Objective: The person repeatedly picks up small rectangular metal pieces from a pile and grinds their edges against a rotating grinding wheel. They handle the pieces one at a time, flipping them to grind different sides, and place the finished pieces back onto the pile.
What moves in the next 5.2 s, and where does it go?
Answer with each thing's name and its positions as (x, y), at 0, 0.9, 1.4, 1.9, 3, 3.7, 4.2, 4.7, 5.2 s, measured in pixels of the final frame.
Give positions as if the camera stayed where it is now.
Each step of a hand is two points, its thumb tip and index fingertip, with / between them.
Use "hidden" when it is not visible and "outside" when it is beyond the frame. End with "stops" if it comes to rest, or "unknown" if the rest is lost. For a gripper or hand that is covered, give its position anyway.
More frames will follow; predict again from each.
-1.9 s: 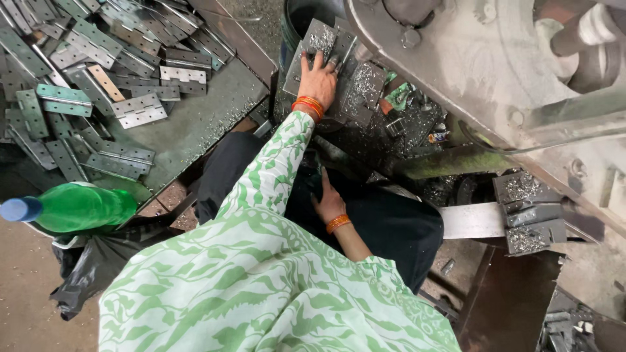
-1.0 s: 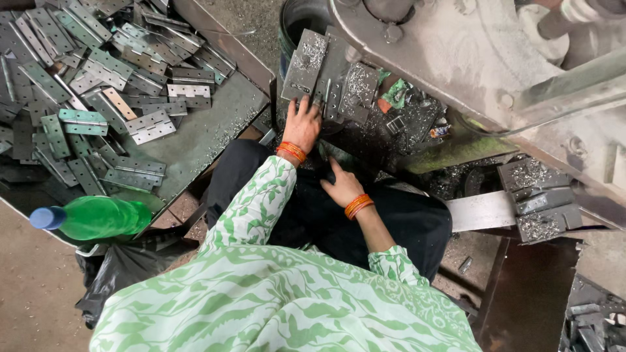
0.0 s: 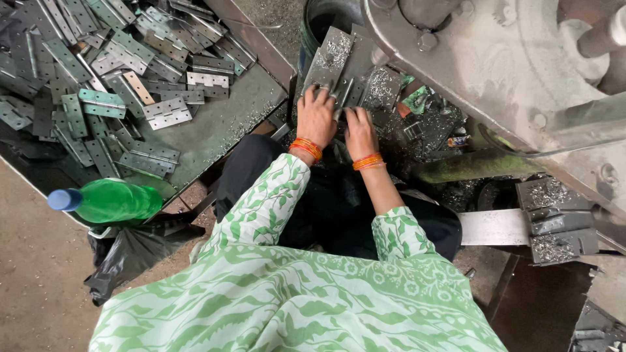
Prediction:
steel butt hinge: (344, 99) (346, 83) (351, 73) (353, 60) stops
steel butt hinge: (167, 113) (167, 113) (167, 113) (167, 113) (167, 113) (156, 121) (181, 117) (326, 95) (343, 95)
metal lever with cloth-wrapped handle: (346, 176) (331, 177) (325, 180) (323, 181) (334, 180) (338, 181) (338, 177) (343, 173) (337, 174)
left hand: (335, 112)/(332, 95) (336, 107)/(335, 96) (340, 95)/(339, 86) (339, 91)/(340, 81) (309, 86)/(307, 69) (172, 125)/(162, 105) (186, 143)/(168, 124) (328, 105)/(323, 81) (340, 125)/(340, 117)
right hand: (349, 129)/(346, 109) (328, 194)/(341, 164) (324, 199)/(338, 170) (322, 200)/(335, 172) (334, 193)/(343, 165) (337, 195)/(343, 165) (336, 190)/(342, 161) stops

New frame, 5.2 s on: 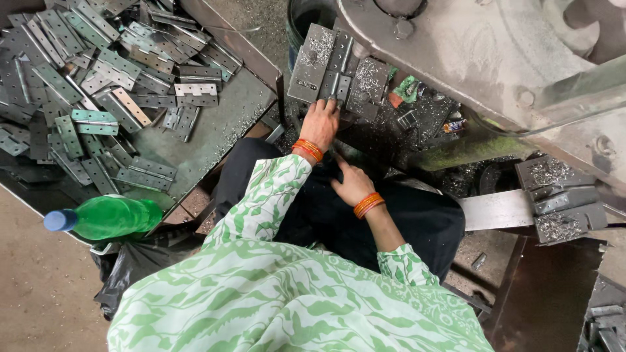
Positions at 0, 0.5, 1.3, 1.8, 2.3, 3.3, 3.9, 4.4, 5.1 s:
steel butt hinge: (341, 53) (344, 53) (347, 40) (348, 35) (350, 37) hidden hidden hidden hidden
steel butt hinge: (335, 88) (337, 85) (338, 72) (339, 67) (344, 69) (346, 55) (343, 46) (331, 99) (363, 105)
metal lever with cloth-wrapped handle: (334, 166) (332, 163) (331, 167) (328, 170) (324, 179) (326, 168) (322, 169) (331, 166) (343, 175)
left hand: (334, 118)/(334, 110) (327, 106)/(328, 98) (329, 97)/(329, 92) (332, 92)/(331, 87) (329, 95)/(330, 88) (334, 81)/(336, 73) (335, 75)/(336, 67) (320, 125)/(321, 115) (335, 107)/(334, 98)
right hand: (332, 182)/(337, 153) (331, 182)/(339, 150) (332, 184)/(342, 154) (329, 185)/(339, 154) (322, 194)/(334, 165) (331, 183)/(339, 156) (325, 187)/(335, 157) (329, 180)/(338, 152) (372, 119)/(379, 111)

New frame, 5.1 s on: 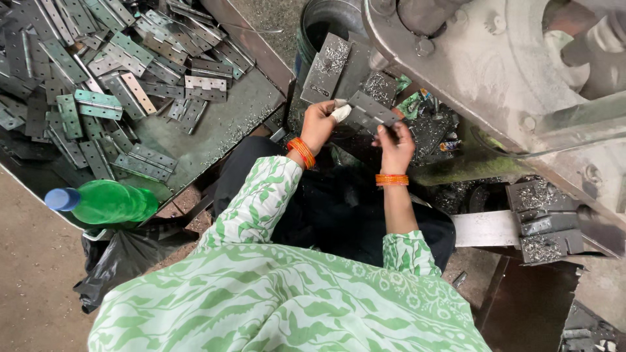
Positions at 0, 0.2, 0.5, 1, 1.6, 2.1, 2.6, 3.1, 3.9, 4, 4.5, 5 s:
steel butt hinge: (373, 112) (354, 111) (352, 100) (342, 88) (352, 75) (354, 65) stops
steel butt hinge: hidden hidden hidden hidden hidden hidden hidden hidden hidden hidden (151, 119) (211, 137)
grey steel hinge: (148, 162) (148, 162) (148, 162) (148, 162) (148, 162) (148, 162) (148, 162) (148, 162) (101, 170) (100, 168) (137, 151) (168, 137)
metal lever with cloth-wrapped handle: (350, 176) (350, 176) (350, 176) (325, 184) (325, 181) (330, 174) (332, 169) (327, 183) (319, 185) stops
left hand: (345, 112)/(345, 103) (334, 100)/(332, 77) (341, 127)/(341, 112) (334, 112)/(334, 105) (341, 101)/(343, 91) (341, 88)/(342, 83) (339, 92)/(341, 85) (316, 88)/(315, 76) (148, 154)/(111, 162) (145, 153)/(111, 161) (174, 134)/(152, 125) (200, 149)/(195, 135)
right hand: (380, 126)/(387, 120) (364, 129)/(369, 118) (352, 139)/(352, 117) (321, 202)/(337, 173) (324, 198)/(338, 170) (330, 191)/(341, 163) (332, 185)/(342, 158) (329, 197)/(341, 165) (333, 189)/(340, 163) stops

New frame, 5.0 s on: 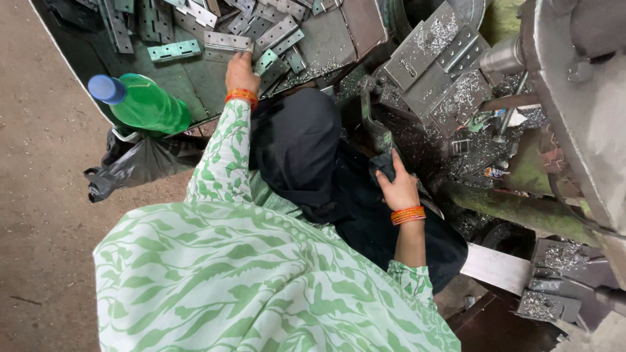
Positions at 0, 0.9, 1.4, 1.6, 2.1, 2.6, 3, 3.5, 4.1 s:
steel butt hinge: (459, 53) (459, 53) (459, 53) (459, 53) (478, 42) (478, 42) (477, 44) (476, 41) (483, 31)
steel butt hinge: (266, 65) (334, 34) (437, 84) (433, 82) (441, 73) (441, 72) (442, 72) (441, 70) (450, 62)
metal lever with cloth-wrapped handle: (383, 164) (385, 159) (388, 159) (388, 161) (388, 158) (387, 157) (390, 156) (363, 165) (367, 164)
left hand: (250, 74)/(251, 55) (324, 48)/(321, 21) (422, 114)/(422, 105) (414, 111)/(415, 103) (418, 98)/(417, 90) (420, 98)/(416, 91) (418, 98)/(414, 92) (421, 96)/(417, 90) (425, 83)/(425, 77)
right hand: (377, 173)/(394, 148) (378, 169)/(395, 147) (381, 169)/(399, 145) (381, 169)/(400, 145) (379, 171)/(404, 146) (378, 172)/(402, 150) (384, 166)/(405, 147) (354, 180)/(384, 158) (358, 177)/(386, 155)

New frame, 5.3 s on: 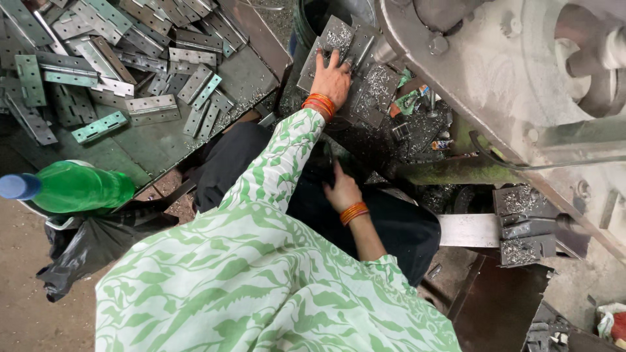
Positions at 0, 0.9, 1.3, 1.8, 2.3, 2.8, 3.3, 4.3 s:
steel butt hinge: (362, 53) (361, 51) (359, 56) (341, 101) (357, 119) (348, 96) (346, 78) (353, 66)
metal lever with cloth-wrapped handle: (326, 171) (333, 161) (332, 160) (333, 158) (347, 175) (347, 175) (333, 165) (317, 177)
left hand: (347, 80)/(345, 74) (336, 94)/(336, 86) (343, 83)/(342, 74) (323, 122)/(326, 111) (339, 119)/(343, 108) (329, 107)/(333, 85) (336, 102)/(334, 96) (339, 93)/(341, 84)
right hand: (324, 184)/(337, 157) (330, 174)/(343, 146) (330, 175)/(342, 149) (330, 170)/(341, 149) (357, 140)/(372, 114) (348, 126)/(350, 105) (326, 177)/(339, 151) (317, 195)/(335, 164)

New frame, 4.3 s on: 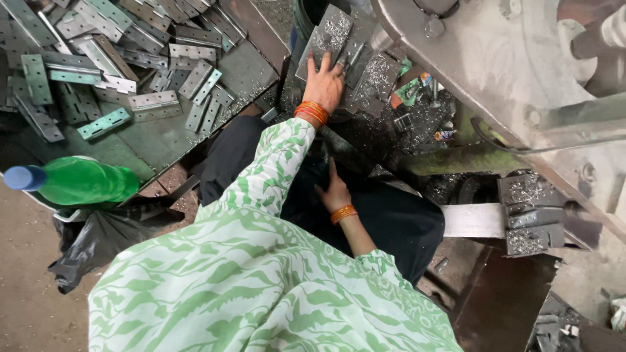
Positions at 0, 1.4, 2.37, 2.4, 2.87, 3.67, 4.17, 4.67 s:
steel butt hinge: (354, 59) (356, 48) (356, 48) (356, 48) (356, 48) (356, 48) (358, 12) (362, 18)
steel butt hinge: (202, 115) (202, 115) (200, 120) (201, 119) (237, 67) (340, 76) (345, 54) (345, 57)
grey and teal hinge: (201, 82) (201, 82) (196, 88) (195, 89) (188, 75) stops
metal lever with cloth-wrapped handle: (320, 171) (327, 171) (330, 168) (330, 170) (334, 162) (334, 157) (329, 155) (319, 169)
left hand: (340, 86)/(342, 77) (334, 74)/(338, 61) (201, 128)/(179, 109) (200, 126)/(179, 107) (238, 83)/(228, 53) (328, 101)/(330, 87) (333, 92)/(332, 83) (331, 92)/(333, 82)
right hand: (319, 189)/(338, 159) (322, 182)/(337, 152) (328, 175)/(336, 151) (329, 175)/(336, 152) (329, 171)/(338, 147) (329, 168)/(341, 141) (324, 172)/(342, 140) (313, 184)/(332, 156)

